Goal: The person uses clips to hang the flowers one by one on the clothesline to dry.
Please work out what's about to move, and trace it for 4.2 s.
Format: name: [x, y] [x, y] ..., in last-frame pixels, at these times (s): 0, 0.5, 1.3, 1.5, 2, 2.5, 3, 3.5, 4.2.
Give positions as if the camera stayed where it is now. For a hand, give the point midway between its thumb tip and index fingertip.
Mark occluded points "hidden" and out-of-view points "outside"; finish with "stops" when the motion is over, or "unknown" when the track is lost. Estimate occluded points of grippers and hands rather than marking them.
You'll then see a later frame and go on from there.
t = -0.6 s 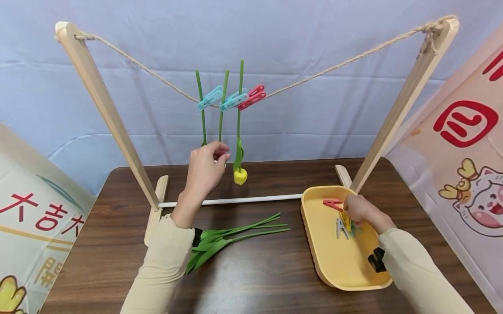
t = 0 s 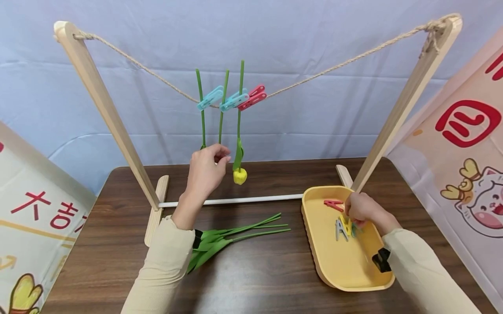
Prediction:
yellow clothespin: [346, 223] [343, 213] [318, 193] [299, 194] [278, 195] [277, 194] [297, 202] [305, 204] [310, 203]
orange-red tulip: hidden hidden hidden [177, 256] [177, 256] [177, 256] [177, 256] [210, 246] [205, 241]
left hand: [236, 155] [237, 160] [253, 182] [267, 193] [275, 200] [273, 198] [264, 218] [249, 232] [240, 222]
right hand: [357, 216] [358, 210] [336, 194] [320, 195] [295, 195] [292, 192] [312, 201] [320, 203] [324, 202]

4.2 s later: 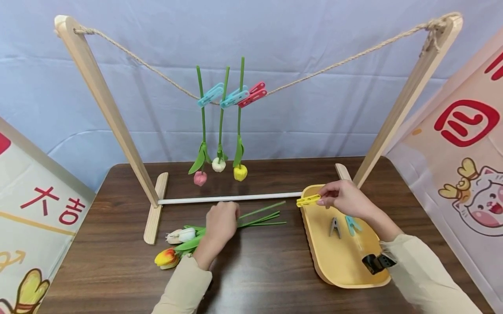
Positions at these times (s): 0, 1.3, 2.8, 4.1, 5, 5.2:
yellow clothespin: [309, 201] [312, 199] [284, 88] [274, 96] [274, 92] [274, 92]
orange-red tulip: [204, 237] [255, 156] [254, 147] [254, 141] [258, 130] [258, 130]
left hand: [239, 218] [264, 138] [264, 131] [264, 130] [259, 133] [258, 134]
right hand: [323, 199] [327, 198] [301, 85] [296, 93] [335, 162] [339, 181]

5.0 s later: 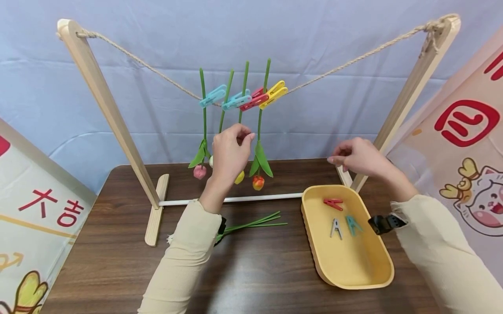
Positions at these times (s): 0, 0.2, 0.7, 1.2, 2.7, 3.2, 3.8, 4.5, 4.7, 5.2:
gray clothespin: [336, 228] [336, 228] [336, 228] [336, 228] [293, 205] [284, 203] [279, 192] [299, 180] [306, 184] [310, 189]
pale blue tulip: hidden hidden hidden hidden [197, 233] [197, 233] [197, 233] [197, 233] [197, 233] [219, 228]
left hand: [259, 134] [258, 135] [257, 136] [254, 139] [284, 194] [282, 199] [275, 189] [250, 207] [240, 216] [235, 224]
right hand: [335, 162] [339, 182] [347, 217] [348, 233] [311, 206] [299, 202] [295, 194] [314, 183] [321, 186] [325, 190]

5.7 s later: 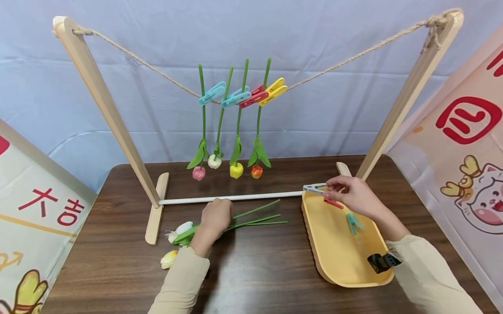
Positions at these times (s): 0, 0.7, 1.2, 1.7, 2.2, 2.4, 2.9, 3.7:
gray clothespin: [315, 188] [319, 191] [320, 191] [318, 169] [310, 134] [309, 115] [304, 80] [295, 90]
pale blue tulip: [224, 220] [254, 170] [274, 141] [275, 130] stops
left hand: [232, 216] [262, 170] [279, 143] [280, 136] stops
right hand: [330, 190] [335, 192] [336, 191] [334, 171] [328, 135] [329, 117] [326, 77] [316, 82]

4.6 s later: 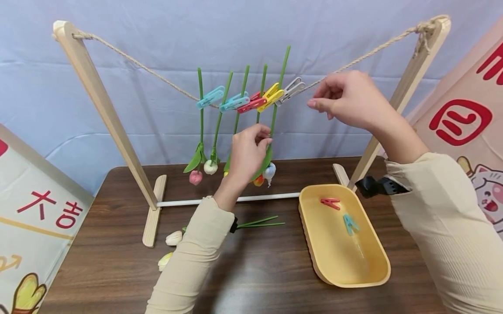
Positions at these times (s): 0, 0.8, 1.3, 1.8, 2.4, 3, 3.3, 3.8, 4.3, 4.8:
red clothespin: [330, 203] [330, 203] [331, 203] [329, 207] [321, 194] [285, 198] [283, 196] [283, 192] [298, 201] [303, 203]
yellow and cream tulip: [165, 261] [165, 261] [165, 261] [165, 261] [165, 261] [165, 261] [165, 261] [165, 261] [218, 234] [218, 232]

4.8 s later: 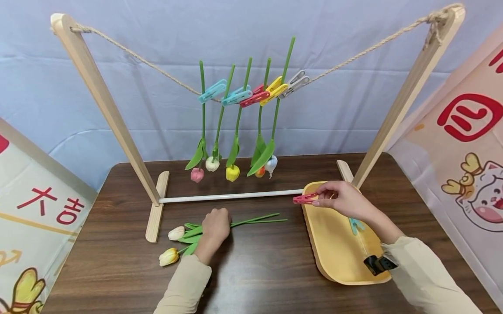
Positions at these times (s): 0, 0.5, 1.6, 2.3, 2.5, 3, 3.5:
red clothespin: [306, 200] [308, 201] [314, 201] [320, 181] [323, 157] [332, 86] hidden
yellow and cream tulip: [220, 229] [222, 218] [271, 168] [292, 131] [293, 132] [292, 130] hidden
left hand: [231, 223] [227, 216] [275, 164] [295, 132] stops
right hand: [320, 200] [322, 202] [328, 201] [334, 180] [337, 158] [353, 86] unknown

